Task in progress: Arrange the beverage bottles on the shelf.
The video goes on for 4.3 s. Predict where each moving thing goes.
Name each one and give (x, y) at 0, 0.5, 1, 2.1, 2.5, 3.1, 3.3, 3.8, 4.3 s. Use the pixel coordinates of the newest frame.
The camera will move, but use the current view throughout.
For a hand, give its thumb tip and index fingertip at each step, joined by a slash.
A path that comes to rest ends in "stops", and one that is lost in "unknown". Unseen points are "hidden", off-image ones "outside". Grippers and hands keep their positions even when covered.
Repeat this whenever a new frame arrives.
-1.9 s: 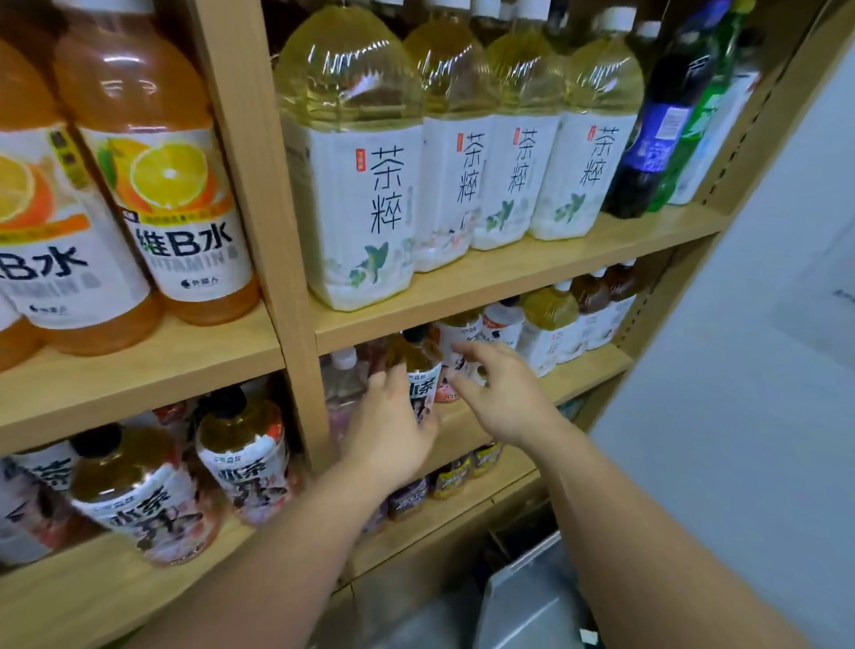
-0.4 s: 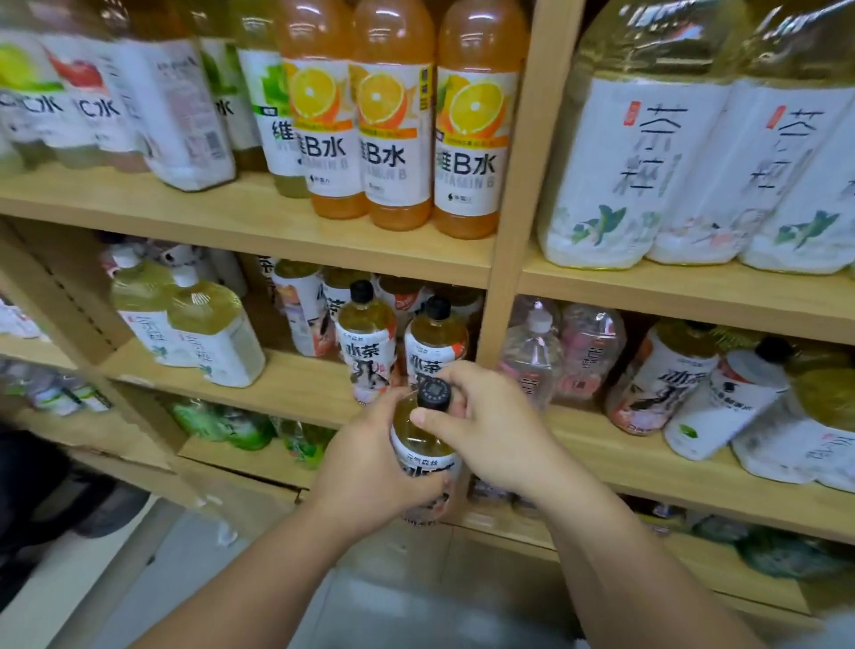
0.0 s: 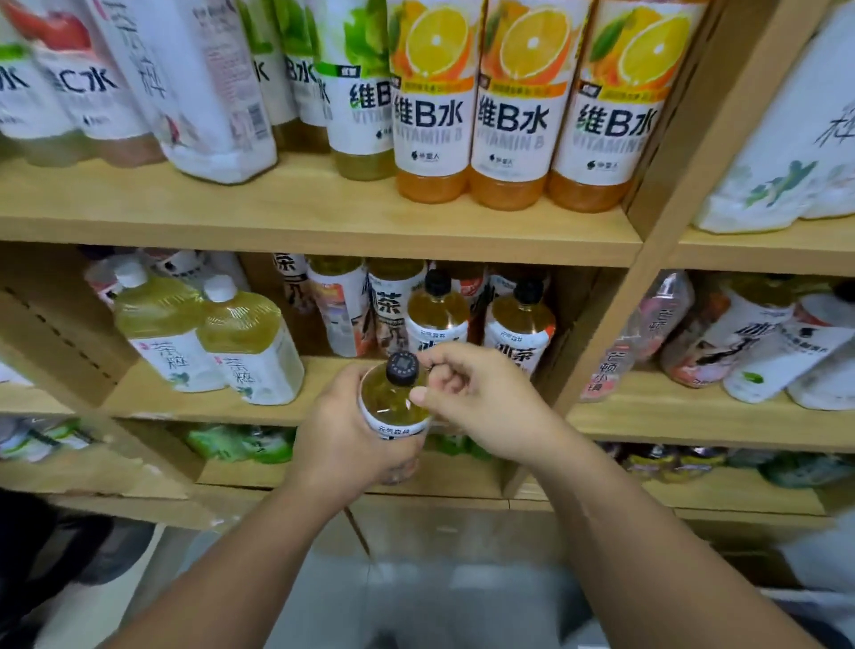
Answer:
black-capped iced tea bottle: (395, 412) (359, 341) (371, 341) (385, 340) (386, 332) stops
black-capped iced tea bottle: (724, 329) (724, 329) (724, 329) (724, 329) (724, 329) (724, 329) (729, 329) (718, 336) (766, 367)
left hand: (426, 441)/(393, 377) (387, 352)/(347, 320) (384, 371)/(361, 343) (401, 381)/(362, 350) (524, 422)/(508, 412) (773, 369)/(727, 326) (783, 339)/(733, 278) (777, 335)/(722, 291) (810, 385)/(789, 352)
right hand: (413, 391)/(411, 366) (484, 384)/(524, 363) (452, 405)/(522, 360) (456, 410)/(473, 359) (579, 413)/(575, 416) (799, 369)/(838, 332) (802, 367)/(823, 341) (796, 372)/(824, 314) (843, 373)/outside

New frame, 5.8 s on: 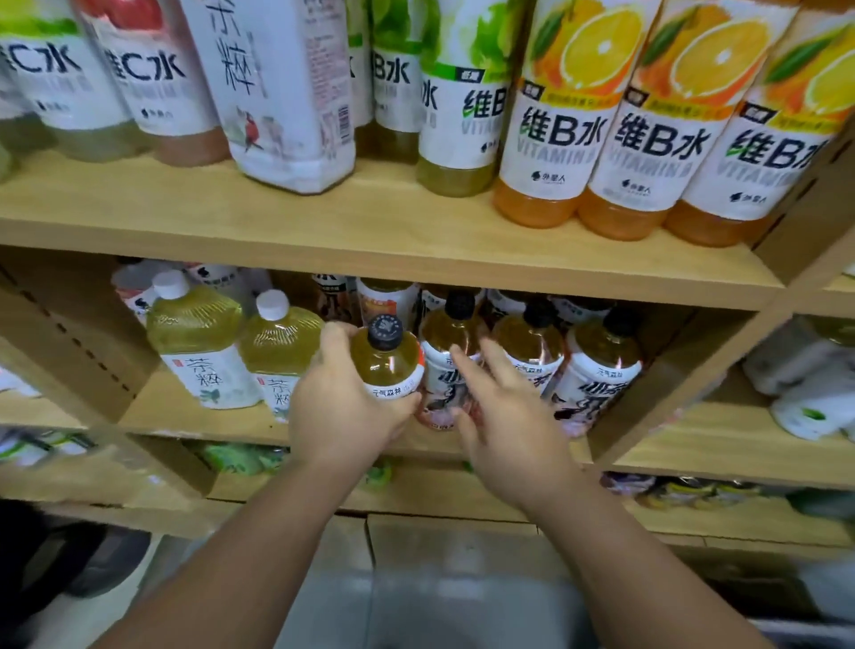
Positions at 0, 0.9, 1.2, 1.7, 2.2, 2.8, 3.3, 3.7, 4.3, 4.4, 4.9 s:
black-capped iced tea bottle: (387, 368) (388, 350) (378, 348) (378, 348) (378, 348) (378, 348) (378, 348) (378, 348) hidden hidden hidden
green tea bottle with green bird label: (203, 344) (203, 344) (203, 344) (213, 342) (200, 355) (242, 446) (571, 537) (844, 573) outside outside (824, 409)
green tea bottle with green bird label: (283, 355) (283, 355) (283, 355) (289, 369) (270, 388) (377, 469) (730, 561) outside outside outside outside
left hand: (425, 393)/(361, 335) (399, 368)/(362, 298) (320, 379)/(297, 331) (197, 304)/(165, 292) (190, 303)/(162, 321) (247, 377)/(209, 388) (594, 474)/(580, 490) outside outside outside (838, 355)/(812, 361)
right hand: (454, 405)/(454, 339) (445, 420)/(457, 345) (394, 387)/(408, 344) (249, 325)/(279, 301) (240, 360)/(265, 342) (363, 420)/(387, 412) (721, 500)/(740, 495) outside outside outside outside

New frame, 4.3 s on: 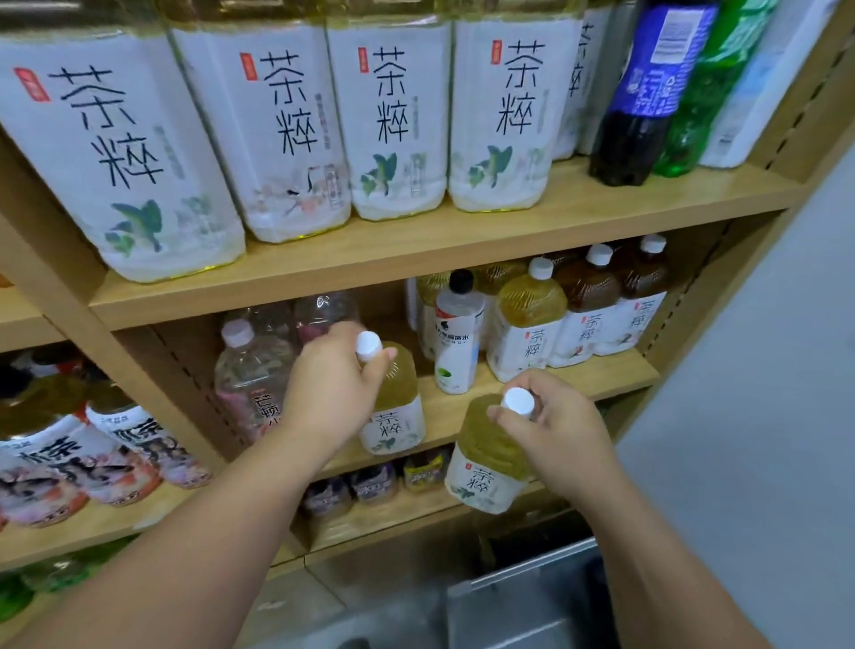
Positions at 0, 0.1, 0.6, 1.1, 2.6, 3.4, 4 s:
green tea bottle with green bird label: (387, 399) (388, 387) (366, 374) (349, 384) (339, 376) stops
green tea bottle with green bird label: (492, 452) (486, 436) (450, 387) (413, 382) (416, 374) stops
yellow tea bottle with crane label: (274, 114) (274, 114) (274, 114) (274, 114) (274, 114) (289, 105) (457, 263)
left hand: (390, 344)/(369, 354) (391, 330)/(369, 354) (361, 323)/(341, 335) (332, 333)/(319, 362) outside outside outside
right hand: (490, 404)/(507, 406) (488, 391)/(503, 391) (445, 357)/(453, 349) (400, 323)/(420, 328) (454, 144)/(511, 40) (479, 227)/(503, 264) (439, 280)/(443, 123)

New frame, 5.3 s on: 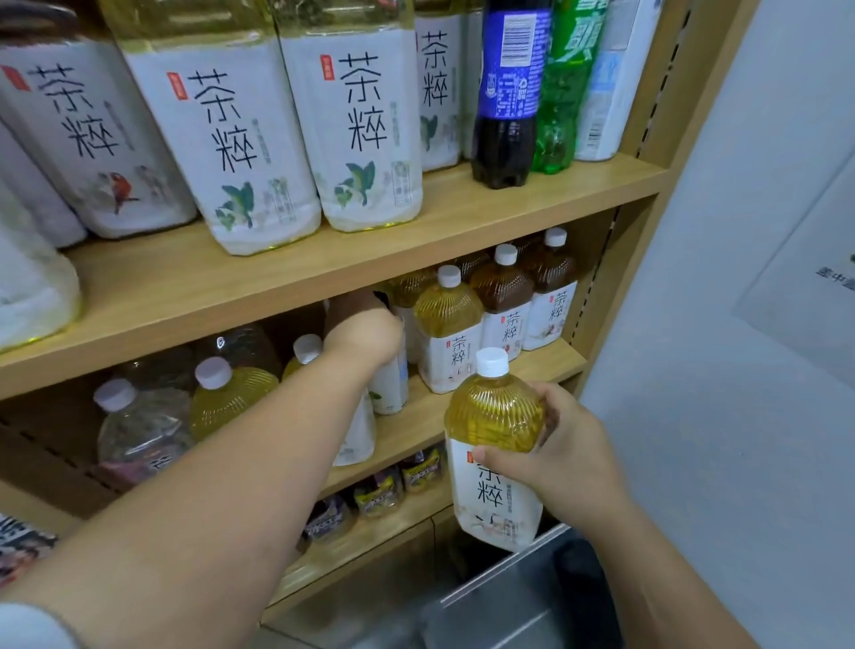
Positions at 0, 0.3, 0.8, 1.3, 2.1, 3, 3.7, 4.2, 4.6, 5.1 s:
yellow tea bottle with crane label: (496, 452) (513, 444) (460, 395) (412, 373) (410, 368) hidden hidden hidden hidden hidden
white electrolyte water bottle: (389, 368) (408, 365) (365, 485) (337, 506) (308, 517) outside outside outside outside outside
left hand: (389, 310)/(375, 317) (412, 329)/(403, 330) (369, 438)/(359, 433) (336, 470)/(325, 461) (309, 478)/(297, 470) outside outside outside outside outside
right hand: (471, 460)/(507, 398) (489, 447)/(529, 394) (435, 409)/(467, 350) (393, 384)/(434, 317) (402, 390)/(448, 329) outside outside outside outside outside

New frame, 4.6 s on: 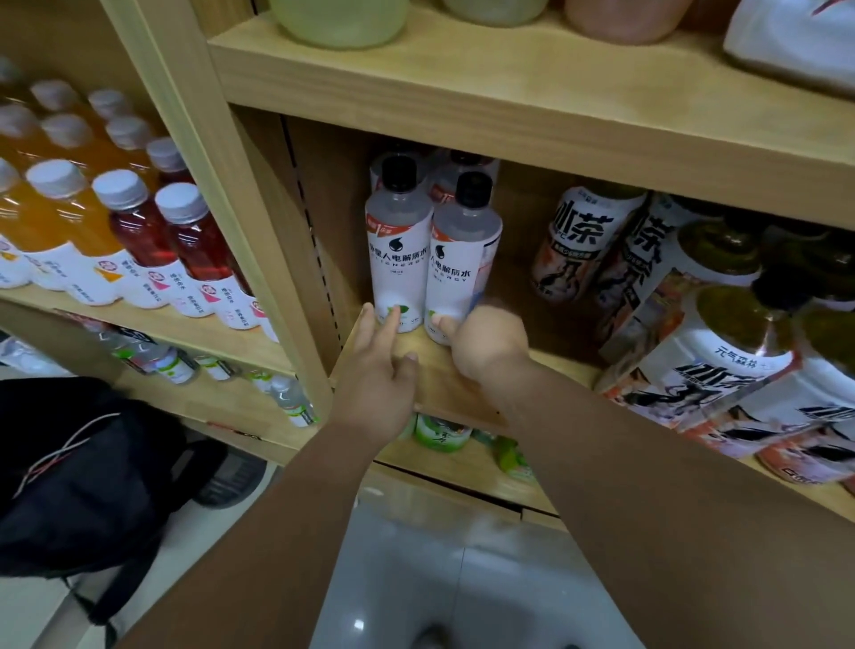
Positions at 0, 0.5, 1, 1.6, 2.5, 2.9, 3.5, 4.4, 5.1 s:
white electrolyte water bottle: (461, 260) (440, 261) (436, 279) stops
left hand: (409, 349)/(394, 302) (399, 360)/(375, 301) (460, 363)/(435, 321) outside unknown
right hand: (444, 313)/(466, 330) (448, 317)/(443, 309) (550, 365)/(569, 311) outside unknown

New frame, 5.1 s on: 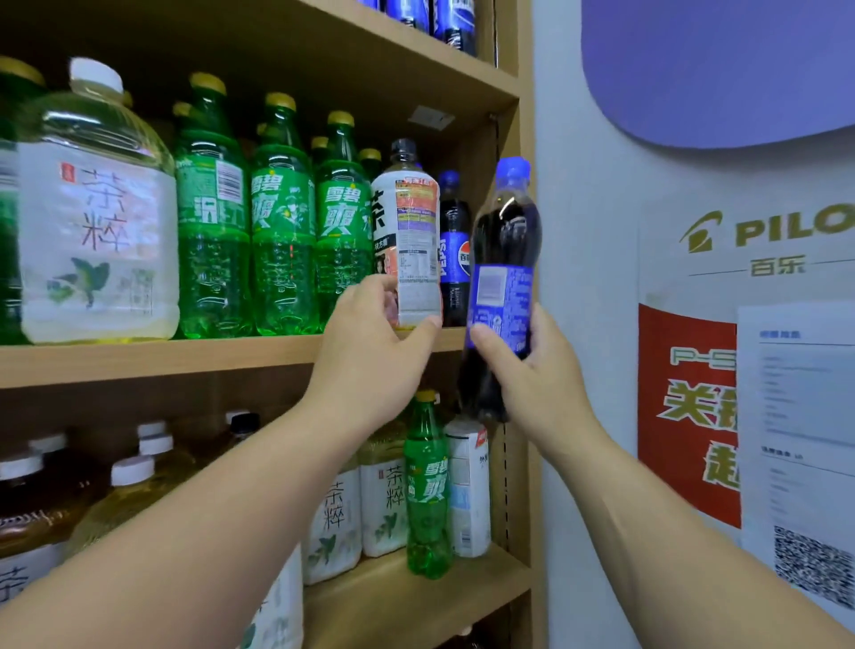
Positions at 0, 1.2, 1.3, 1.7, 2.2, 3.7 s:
Pepsi bottle: (500, 294) (475, 237) (475, 237) (483, 219) (483, 219) hidden
black-capped iced tea bottle: (406, 241) (406, 241) (406, 241) (409, 238) (436, 217) hidden
left hand: (435, 316)/(409, 285) (430, 307)/(423, 261) (427, 308)/(418, 264) (382, 286)/(384, 269) (423, 243)/(399, 213) unknown
right hand: (474, 328)/(488, 302) (458, 263)/(493, 254) (460, 257)/(497, 241) (397, 266)/(434, 233) (430, 270)/(439, 234) unknown

